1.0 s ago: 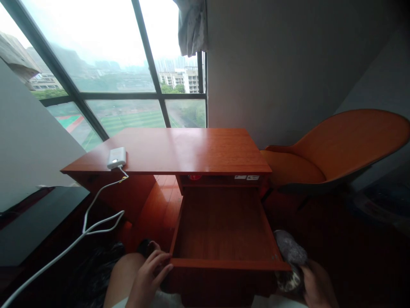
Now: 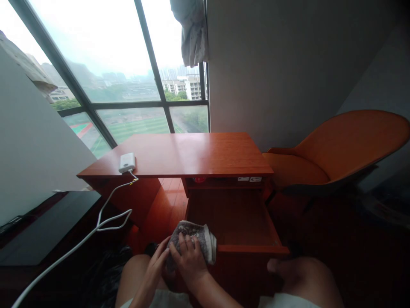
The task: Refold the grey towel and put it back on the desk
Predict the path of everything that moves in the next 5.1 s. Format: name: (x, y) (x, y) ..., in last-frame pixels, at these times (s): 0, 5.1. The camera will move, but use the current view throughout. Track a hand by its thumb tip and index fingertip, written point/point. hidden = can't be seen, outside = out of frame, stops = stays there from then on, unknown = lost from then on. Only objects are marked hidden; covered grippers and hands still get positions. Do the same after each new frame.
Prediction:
grey patterned towel: (193, 242) (274, 226)
wooden desk drawer: (231, 224) (228, 209)
left hand: (169, 247)/(171, 238) (183, 222)/(184, 213)
right hand: (175, 258)/(170, 244) (271, 215)/(273, 213)

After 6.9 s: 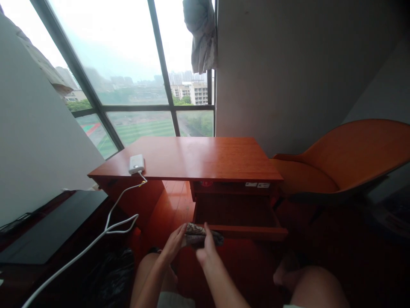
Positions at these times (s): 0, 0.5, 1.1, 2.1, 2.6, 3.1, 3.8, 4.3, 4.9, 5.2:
grey patterned towel: (201, 235) (229, 235) (265, 235) (271, 232) (278, 239) (285, 246) (276, 245) (256, 179) (239, 178) (235, 161)
wooden desk drawer: (237, 217) (236, 216) (229, 216) (229, 217) (234, 213) (232, 201) (228, 194) stops
left hand: (187, 225)/(192, 223) (187, 228)/(191, 224) (188, 228)/(190, 223) (194, 232)/(191, 225) (197, 223)/(193, 218) (199, 204)/(195, 201) (209, 210)/(205, 202) (221, 218)/(224, 218) (232, 181)/(227, 174) (223, 162)/(215, 153)

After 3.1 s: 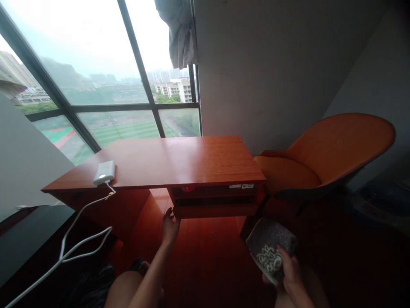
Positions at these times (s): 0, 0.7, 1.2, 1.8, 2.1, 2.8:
grey patterned towel: (271, 248) (262, 249) (238, 183) (221, 182) (218, 163) (216, 166)
wooden desk drawer: (216, 206) (213, 198) stops
left hand: (179, 213)/(176, 209) (193, 218)/(189, 208) (201, 229)/(206, 227) (209, 189)/(206, 180) (204, 166)/(195, 156) (209, 179)/(210, 170)
right hand: (278, 245)/(278, 245) (269, 246)/(269, 244) (246, 186)/(244, 179) (247, 177)/(238, 174) (233, 165)/(234, 158) (229, 172)/(226, 167)

